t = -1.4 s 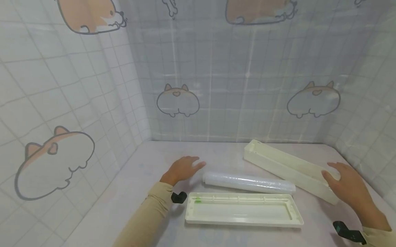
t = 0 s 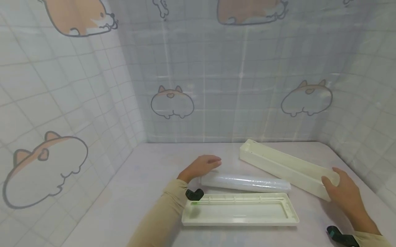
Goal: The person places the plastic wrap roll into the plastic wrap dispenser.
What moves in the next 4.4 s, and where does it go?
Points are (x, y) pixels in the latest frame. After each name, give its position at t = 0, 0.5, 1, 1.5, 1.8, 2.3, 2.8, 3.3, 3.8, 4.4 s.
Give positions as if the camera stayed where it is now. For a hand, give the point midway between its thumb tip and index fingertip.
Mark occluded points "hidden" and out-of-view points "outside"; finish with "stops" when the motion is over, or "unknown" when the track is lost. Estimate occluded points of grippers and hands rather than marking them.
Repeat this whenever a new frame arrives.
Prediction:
left hand: (215, 161) (223, 161) (232, 160) (239, 160) (238, 155) (238, 153) stops

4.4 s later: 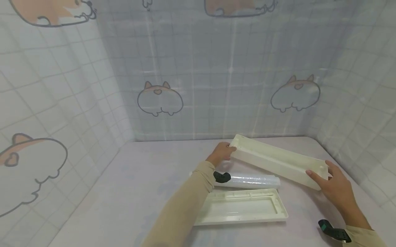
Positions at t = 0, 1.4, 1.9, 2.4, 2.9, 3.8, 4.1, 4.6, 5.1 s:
white dispenser box base: (278, 161) (275, 157) (270, 155) (265, 155) (261, 155) (248, 154) (244, 154) (239, 155) (236, 155)
left hand: (230, 149) (226, 147) (221, 147) (218, 146) (215, 147) (203, 151) (200, 152) (194, 153) (191, 155)
right hand: (317, 167) (309, 164) (304, 159) (297, 159) (292, 158) (281, 154) (280, 153) (273, 154) (269, 152)

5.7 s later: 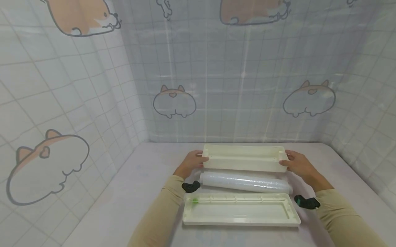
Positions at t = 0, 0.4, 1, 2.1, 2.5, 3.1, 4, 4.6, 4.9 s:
left hand: (201, 157) (201, 158) (201, 157) (195, 165) (195, 166) (197, 173) (197, 178) stops
right hand: (278, 158) (278, 156) (278, 158) (284, 176) (285, 178) (286, 181) (283, 186) stops

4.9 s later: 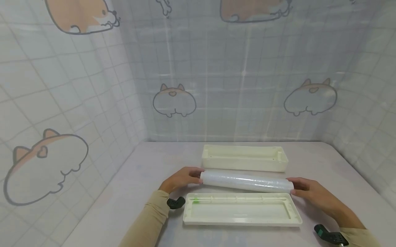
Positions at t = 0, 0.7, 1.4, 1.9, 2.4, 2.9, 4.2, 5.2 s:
plastic wrap roll: (247, 181) (247, 181) (248, 180) (249, 176) (249, 171) (250, 168) (245, 160) (248, 149)
left hand: (198, 177) (198, 177) (198, 174) (200, 170) (200, 166) (201, 163) (199, 154) (204, 148)
right hand: (285, 187) (284, 186) (286, 184) (287, 181) (290, 176) (291, 171) (282, 157) (285, 148)

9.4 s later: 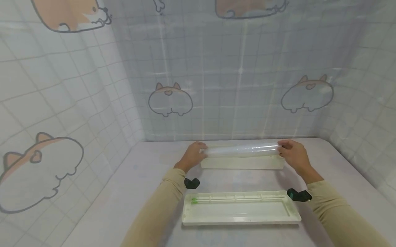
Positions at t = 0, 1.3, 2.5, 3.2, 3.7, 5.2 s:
white dispenser lid with green cutter: (241, 209) (241, 209) (241, 209) (241, 209) (240, 207) (239, 200)
left hand: (202, 152) (202, 153) (191, 172) (198, 187) (199, 196) (195, 186)
right hand: (275, 146) (280, 149) (274, 183) (274, 189) (274, 194) (275, 187)

